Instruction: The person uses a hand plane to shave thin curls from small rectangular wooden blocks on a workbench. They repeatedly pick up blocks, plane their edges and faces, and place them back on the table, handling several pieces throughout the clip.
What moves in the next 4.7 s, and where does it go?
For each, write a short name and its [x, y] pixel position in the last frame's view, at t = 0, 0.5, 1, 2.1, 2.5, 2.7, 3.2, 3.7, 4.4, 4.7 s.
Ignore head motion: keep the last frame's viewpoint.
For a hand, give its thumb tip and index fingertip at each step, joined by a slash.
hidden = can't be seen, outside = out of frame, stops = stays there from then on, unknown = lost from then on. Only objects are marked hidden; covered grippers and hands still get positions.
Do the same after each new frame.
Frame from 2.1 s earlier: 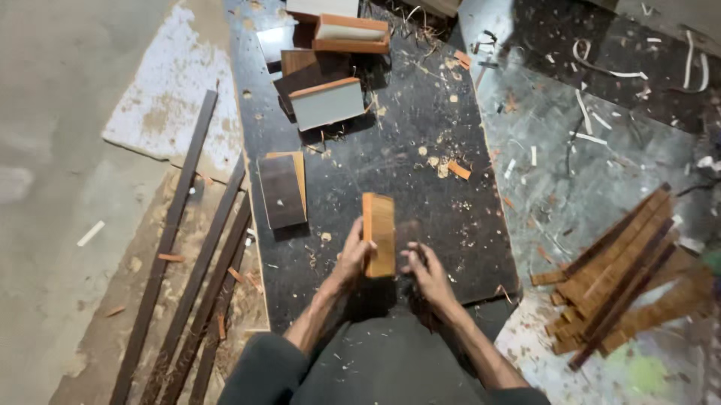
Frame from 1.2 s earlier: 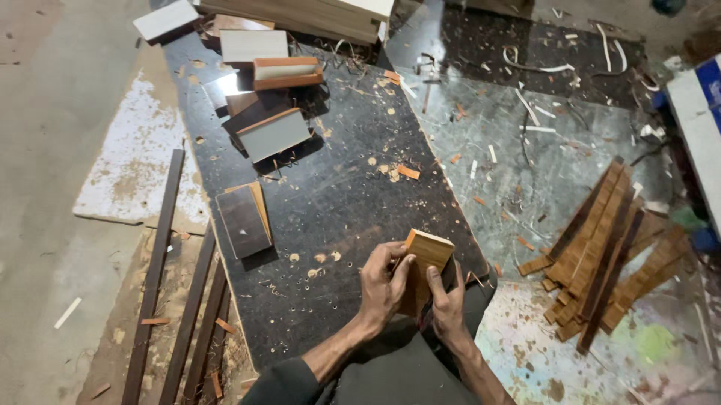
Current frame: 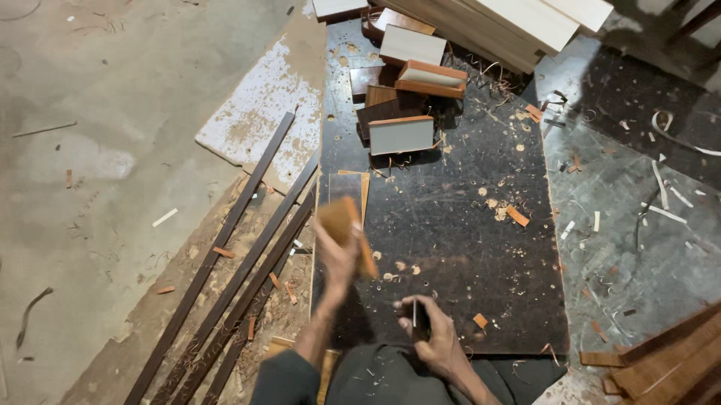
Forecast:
honey-brown wood-grain block: [346, 234] [360, 203] stops
metal plane blade with red end: [418, 320] [489, 345] hidden [492, 341] [477, 317] [466, 312] [568, 331] [460, 299] [525, 365] [510, 336]
white laminated block with orange edging: [401, 136] [401, 136] [401, 136] [419, 304] [417, 312] [418, 314] [411, 297] [406, 301] [439, 278] [449, 274]
small orange edging offcut: hidden hidden hidden hidden hidden hidden hidden hidden [445, 244] [466, 243]
left hand: [360, 224]/[319, 209] [425, 195]/[413, 155] [543, 373]/[575, 357] [426, 311]/[422, 282] [431, 306]/[429, 298] [435, 309]/[433, 299] [420, 295]/[426, 279] [425, 291]/[422, 286] [448, 299]/[442, 252] [450, 294]/[454, 250]
right hand: [403, 320]/[406, 301] [469, 338]/[476, 304] [604, 371]/[641, 367] [503, 365]/[501, 343] [484, 326]/[486, 319] [467, 305]/[476, 310] [591, 343]/[591, 344] [468, 313]/[474, 311] [529, 362]/[526, 352] [518, 335]/[493, 327]

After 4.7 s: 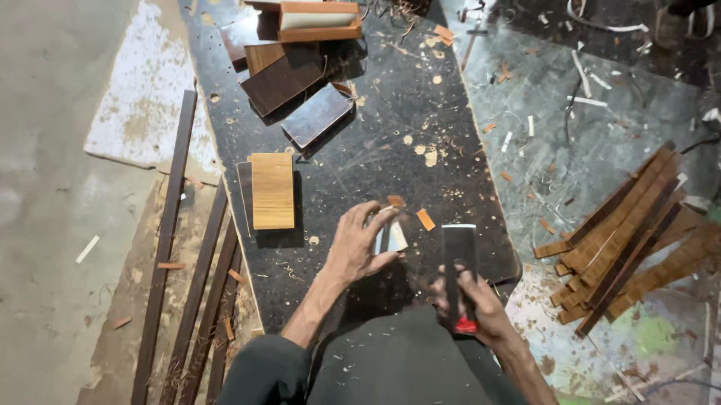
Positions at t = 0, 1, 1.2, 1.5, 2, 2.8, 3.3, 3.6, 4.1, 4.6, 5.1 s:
metal plane blade with red end: [461, 276] [412, 258] [420, 255] [440, 268] [561, 211] [500, 229] [497, 244] [502, 254] [491, 255] [509, 246] [586, 279]
white laminated block with orange edging: [389, 235] [387, 232] [382, 250] [395, 255] [403, 263] [445, 301] [449, 311] [447, 312] [446, 314] [355, 198] [338, 191]
small orange edging offcut: [395, 201] [310, 233] [310, 241] [310, 251] [311, 269] stops
left hand: [395, 254]/[387, 210] [340, 245]/[332, 224] [368, 291]/[388, 238] [402, 274]/[419, 239] [415, 300]/[408, 230] [466, 328]/[460, 259] [467, 338]/[463, 261] [472, 341]/[461, 262] [471, 350]/[461, 267] [388, 243]/[405, 200] [428, 226]/[428, 211]
right hand: [467, 274]/[444, 271] [386, 257]/[387, 239] [403, 267]/[404, 233] [424, 263]/[427, 242] [616, 212]/[641, 209] [501, 218]/[498, 212] [497, 232]/[497, 234] [501, 244]/[499, 245] [491, 249]/[490, 248] [500, 251]/[495, 239] [575, 272]/[566, 267]

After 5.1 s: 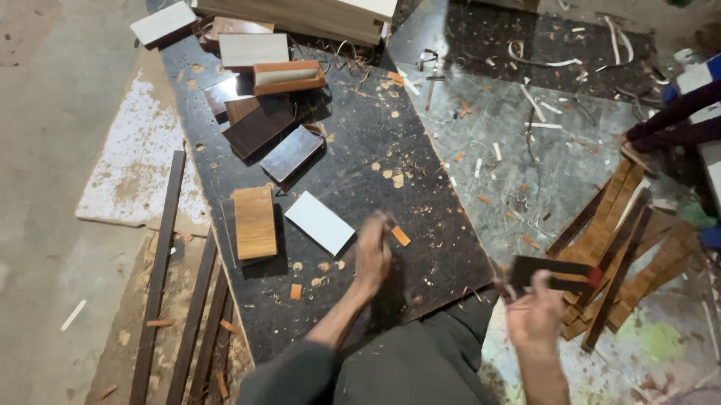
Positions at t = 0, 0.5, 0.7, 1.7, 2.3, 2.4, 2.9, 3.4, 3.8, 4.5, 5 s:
metal plane blade with red end: [554, 275] [519, 269] [540, 274] [421, 172] [393, 200] [394, 218] [486, 271] [429, 274] [421, 229] [420, 251] [422, 248]
white laminated block with orange edging: [320, 223] [320, 223] [320, 223] [353, 207] [355, 207] [353, 206] [356, 204] [369, 243] [372, 253] [360, 260] [347, 258]
left hand: [405, 243]/[403, 230] [365, 312]/[364, 284] [402, 267]/[439, 258] [368, 241]/[351, 206] [371, 242]/[347, 199] [374, 254]/[353, 207] [365, 181]/[367, 162] [361, 211]/[363, 204] [364, 226]/[367, 215] [357, 237]/[357, 232] [359, 239]/[357, 225]
right hand: [543, 269]/[536, 267] [503, 285]/[506, 268] [513, 300]/[520, 284] [393, 194]/[403, 198] [364, 208]/[380, 220] [367, 229]/[381, 239] [498, 218]/[495, 229] [374, 251]/[388, 233] [364, 234]/[370, 210] [372, 254]/[380, 232] [371, 250]/[379, 229]

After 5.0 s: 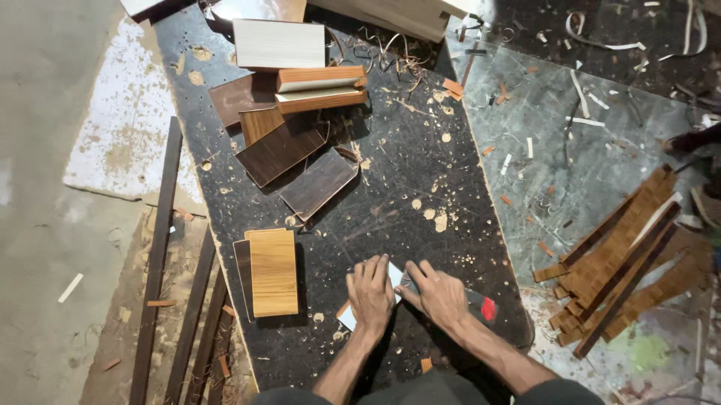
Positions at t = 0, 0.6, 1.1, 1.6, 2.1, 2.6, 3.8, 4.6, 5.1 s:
metal plane blade with red end: [455, 295] [445, 309] [432, 251] [447, 352] [437, 268] [505, 338] [429, 275] [525, 360] [455, 344]
white laminated block with orange edging: [371, 296] [364, 302] [365, 304] [380, 295] [384, 305] [391, 293] [388, 270] [393, 281] [395, 284]
left hand: [384, 272]/[383, 255] [391, 295]/[396, 281] [385, 293]/[380, 281] [380, 261]/[382, 246] [373, 267]/[376, 251] [404, 295]/[394, 273] [393, 317]/[383, 276] [403, 273]/[391, 233] [403, 271]/[386, 238]
right hand: [398, 288]/[408, 263] [397, 303]/[406, 277] [392, 293]/[382, 264] [396, 327]/[410, 307] [373, 277]/[378, 248] [490, 299]/[500, 287] [398, 276]/[414, 277] [541, 304]/[546, 289] [407, 325]/[418, 304]

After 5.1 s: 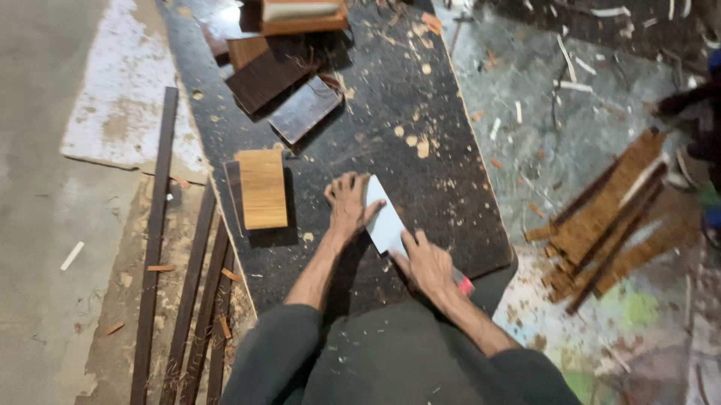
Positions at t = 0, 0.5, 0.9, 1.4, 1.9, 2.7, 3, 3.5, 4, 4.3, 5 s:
metal plane blade with red end: [440, 271] [444, 275] [428, 229] [434, 193] [436, 215] [436, 220] [427, 208] [440, 258] [426, 183] [437, 261] [420, 215]
white laminated block with orange edging: [382, 215] [385, 217] [383, 218] [378, 230] [365, 233] [347, 227] [343, 220] [376, 220] [378, 220] [374, 213] [381, 198]
left hand: [389, 202]/[371, 171] [377, 188]/[377, 171] [374, 188]/[376, 178] [377, 202]/[380, 194] [360, 203]/[354, 189] [373, 222]/[382, 210] [365, 208]/[354, 193] [367, 189]/[375, 176] [365, 182]/[367, 170] [371, 238]/[347, 212] [398, 232]/[376, 189]
right hand: [394, 256]/[405, 237] [396, 250]/[411, 228] [382, 209]/[399, 192] [382, 210]/[386, 184] [379, 222]/[386, 197] [387, 225]/[391, 198] [376, 226]/[376, 198] [389, 242]/[402, 220] [373, 176]/[381, 154] [389, 242]/[396, 225] [419, 220]/[415, 183]

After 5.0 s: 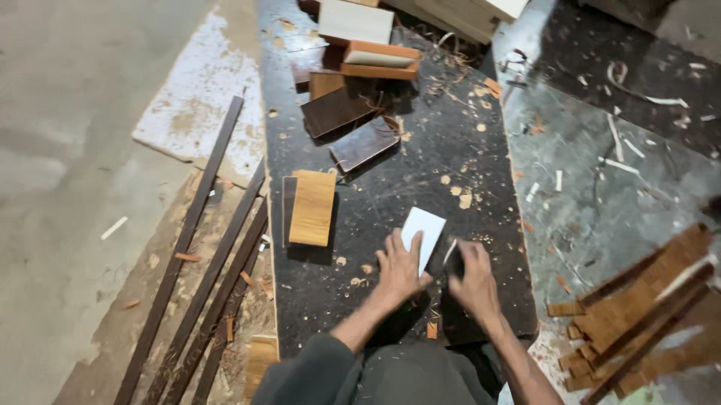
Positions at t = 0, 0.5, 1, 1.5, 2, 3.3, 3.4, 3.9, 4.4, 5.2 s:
metal plane blade with red end: [454, 264] [427, 284] [399, 319] [431, 330] [466, 343] [448, 309] [446, 306] [516, 294] [443, 318] [452, 294]
white laminated block with orange edging: [418, 240] [394, 267] [309, 209] stops
glossy dark brown block: [364, 144] [364, 144] [364, 144] [455, 224] [401, 291] [403, 312] [405, 313] [394, 301] stops
left hand: [427, 275]/[414, 229] [357, 263]/[358, 235] [349, 192]/[301, 160] [447, 253]/[441, 231] [386, 315]/[385, 272] [407, 312]/[402, 305] [407, 313]/[400, 306] [407, 322]/[413, 291] [396, 292]/[390, 286] [398, 292]/[391, 285]
right hand: [451, 268]/[455, 232] [407, 283]/[417, 268] [401, 333]/[392, 298] [573, 328]/[593, 324] [468, 349]/[463, 327] [468, 338]/[462, 318] [461, 324]/[455, 309] [534, 293]/[536, 289] [455, 332]/[456, 325] [468, 288]/[467, 279]

